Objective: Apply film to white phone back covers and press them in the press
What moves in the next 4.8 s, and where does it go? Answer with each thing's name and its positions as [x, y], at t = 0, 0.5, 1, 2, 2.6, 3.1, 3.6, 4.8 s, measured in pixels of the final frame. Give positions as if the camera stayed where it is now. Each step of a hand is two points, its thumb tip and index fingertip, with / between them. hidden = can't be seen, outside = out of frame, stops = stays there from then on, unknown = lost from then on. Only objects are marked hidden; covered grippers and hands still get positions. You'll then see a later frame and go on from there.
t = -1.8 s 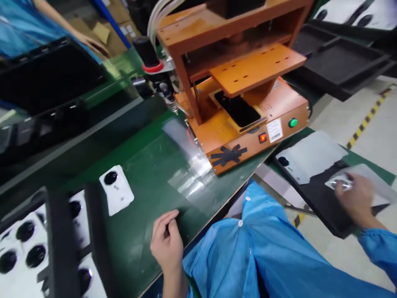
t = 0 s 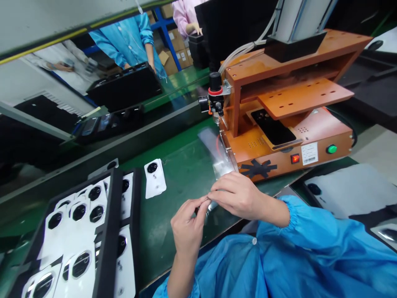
white phone back cover: [155, 178] [155, 178] [155, 178] hidden [205, 213] [213, 212] [212, 212] [217, 220]
clear plastic film sheet: [211, 205] [175, 294] outside hidden hidden hidden hidden hidden
left hand: [206, 202]/[209, 200] [151, 283]/[158, 275] [186, 288]/[181, 290] unknown
right hand: [215, 197]/[211, 197] [216, 215]/[216, 218] [215, 200]/[217, 203] [217, 196]/[219, 201] [203, 182]/[205, 186] [201, 194]/[202, 197] [202, 191]/[203, 194] [236, 232]/[223, 231]

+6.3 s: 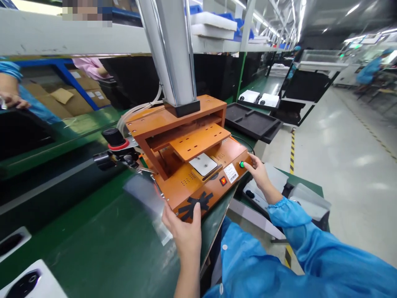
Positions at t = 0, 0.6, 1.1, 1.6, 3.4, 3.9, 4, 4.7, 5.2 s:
white phone back cover: [11, 245] [11, 245] [11, 245] [11, 245] [11, 245] [59, 209] [59, 211] [53, 230] outside
clear plastic film sheet: hidden [168, 220] [164, 219] [140, 263] stops
left hand: [197, 203]/[167, 199] [163, 236]/[165, 227] [159, 222]/[157, 215] outside/[133, 290] [106, 253]/[110, 245] [54, 209]/[45, 207] unknown
right hand: [246, 163]/[250, 155] [251, 184]/[253, 179] [191, 271]/[188, 271] [186, 271]/[184, 273] [184, 269]/[182, 268] unknown

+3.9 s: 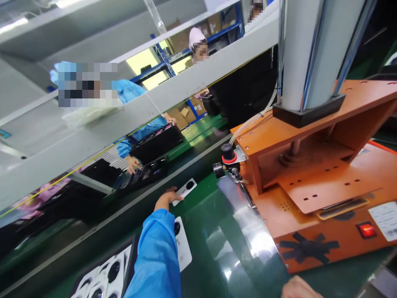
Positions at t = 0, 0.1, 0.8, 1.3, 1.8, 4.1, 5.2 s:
white phone back cover: [185, 190] [185, 192] [188, 210] outside outside outside outside

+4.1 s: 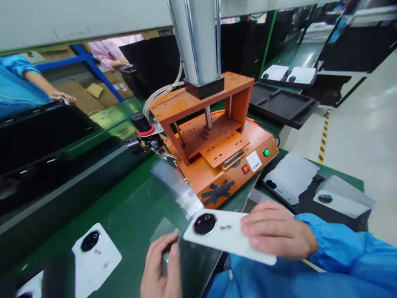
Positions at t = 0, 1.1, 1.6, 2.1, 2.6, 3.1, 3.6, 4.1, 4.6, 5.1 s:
white phone back cover: hidden hidden hidden [227, 164] [248, 230] [256, 208] [252, 203] [271, 215] [349, 196] [341, 196]
white phone back cover: [228, 234] [262, 172] [268, 167] [244, 149] [220, 151] [224, 151] [226, 156] [226, 156] [226, 156] hidden
right hand: [261, 247]/[249, 247] [287, 189]/[274, 186] [292, 184]/[281, 181] [256, 162]/[247, 159] [226, 157]/[219, 155] [237, 179]/[234, 159] [275, 165]/[267, 155] [276, 225]/[270, 210] [351, 205]/[347, 205] [342, 202]/[343, 202]

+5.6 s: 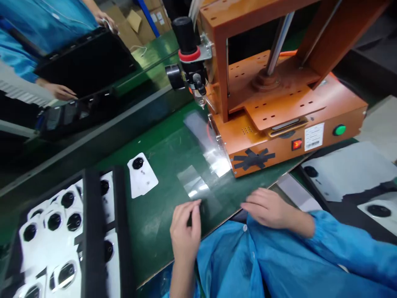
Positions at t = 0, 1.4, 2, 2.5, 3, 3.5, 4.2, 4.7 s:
white phone back cover: [143, 174] [143, 174] [131, 172] [201, 203] stops
left hand: [198, 210]/[203, 204] [158, 183]/[160, 176] [128, 181]/[118, 176] [208, 225]/[186, 209] [217, 223]/[206, 207] stops
right hand: [249, 207]/[240, 205] [221, 201]/[215, 201] [221, 202]/[218, 201] [192, 178]/[193, 182] [191, 185]/[193, 188] stops

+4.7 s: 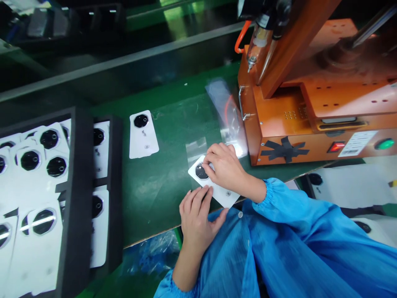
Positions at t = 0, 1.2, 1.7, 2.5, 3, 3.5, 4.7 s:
white phone back cover: hidden hidden hidden hidden [391, 104] [389, 115] [298, 204]
white phone back cover: [214, 181] [331, 213] outside outside outside outside [333, 109]
left hand: [223, 207]/[213, 189] [226, 178]/[227, 162] [300, 151]/[308, 137] [316, 144]/[317, 131] [369, 119]/[332, 124] outside/[377, 118] [280, 205]/[282, 209]
right hand: [205, 162]/[207, 166] outside outside outside outside outside [361, 131]/[339, 117]

